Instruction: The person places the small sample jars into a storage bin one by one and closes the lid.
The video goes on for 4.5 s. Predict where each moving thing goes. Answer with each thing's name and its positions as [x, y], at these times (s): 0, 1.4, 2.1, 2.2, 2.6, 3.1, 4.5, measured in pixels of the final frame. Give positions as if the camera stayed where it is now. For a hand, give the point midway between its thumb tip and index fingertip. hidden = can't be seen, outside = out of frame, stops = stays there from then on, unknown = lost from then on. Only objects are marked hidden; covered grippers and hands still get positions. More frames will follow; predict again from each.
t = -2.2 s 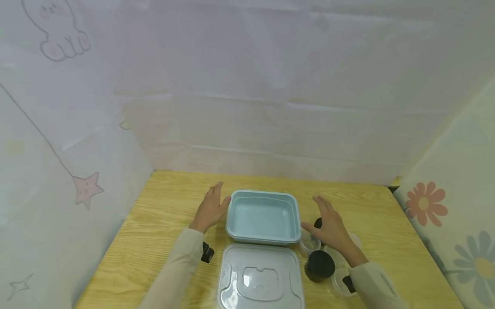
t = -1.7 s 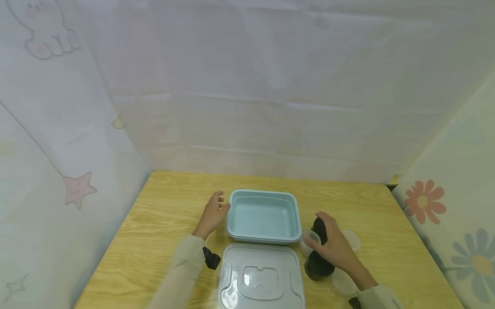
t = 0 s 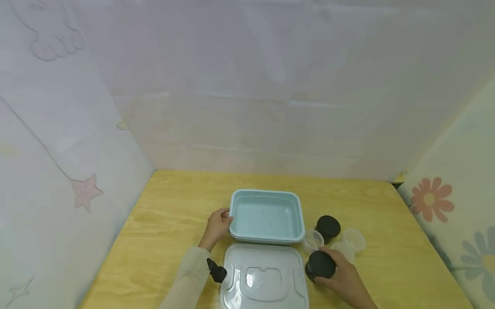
black sample jar: [320, 266] [320, 262] [316, 250] [315, 248] [307, 237] [295, 222] [251, 207]
right hand: [322, 265] [323, 259] [317, 249] [316, 247] [309, 236] [299, 218] [253, 205]

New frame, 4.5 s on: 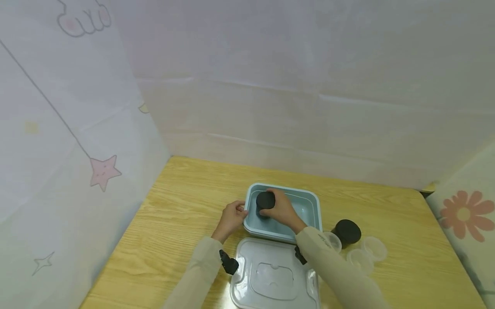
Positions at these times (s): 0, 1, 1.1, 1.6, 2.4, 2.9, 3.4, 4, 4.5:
right hand: [268, 201] [266, 200] [267, 201] [281, 205] [309, 223] [328, 236] [349, 255] [366, 276] [368, 285]

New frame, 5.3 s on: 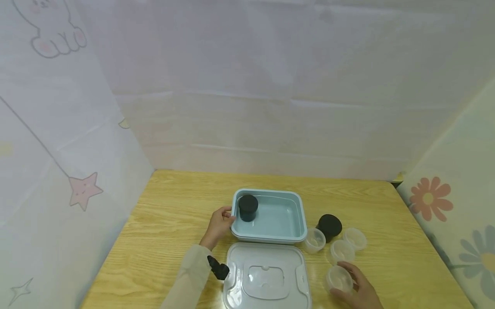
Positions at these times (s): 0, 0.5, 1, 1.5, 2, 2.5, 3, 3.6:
clear sample jar: [338, 281] [330, 278] [327, 261] [324, 237] [315, 223] [297, 219] [277, 218] [257, 222]
right hand: [340, 276] [333, 272] [329, 256] [328, 234] [318, 221] [298, 216] [277, 216] [258, 221]

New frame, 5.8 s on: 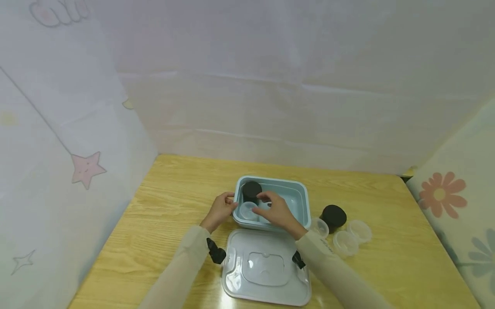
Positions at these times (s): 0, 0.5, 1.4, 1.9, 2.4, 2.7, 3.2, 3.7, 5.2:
clear sample jar: [345, 243] [345, 243] [345, 243] [345, 243] [343, 242] [345, 245] [346, 248] [346, 246] [341, 228]
right hand: [260, 204] [287, 202] [335, 222] [355, 236] [351, 241] [350, 242] [350, 245] [348, 241] [342, 224]

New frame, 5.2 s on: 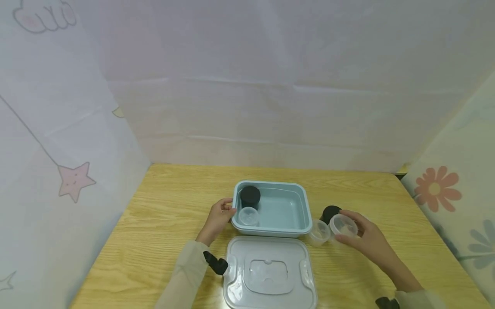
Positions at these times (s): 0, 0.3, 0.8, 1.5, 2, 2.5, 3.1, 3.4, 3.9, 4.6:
clear sample jar: [343, 227] [334, 217] [316, 205] [281, 198] [271, 200] stops
right hand: [344, 223] [335, 213] [316, 201] [282, 197] [272, 198] [271, 199] [271, 199] [279, 198] [300, 204] [318, 218]

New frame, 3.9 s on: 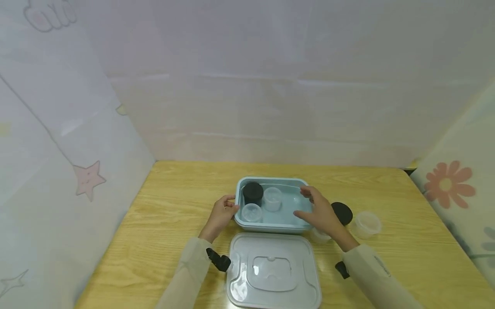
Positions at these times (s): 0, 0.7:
right hand: [304, 201] [322, 216]

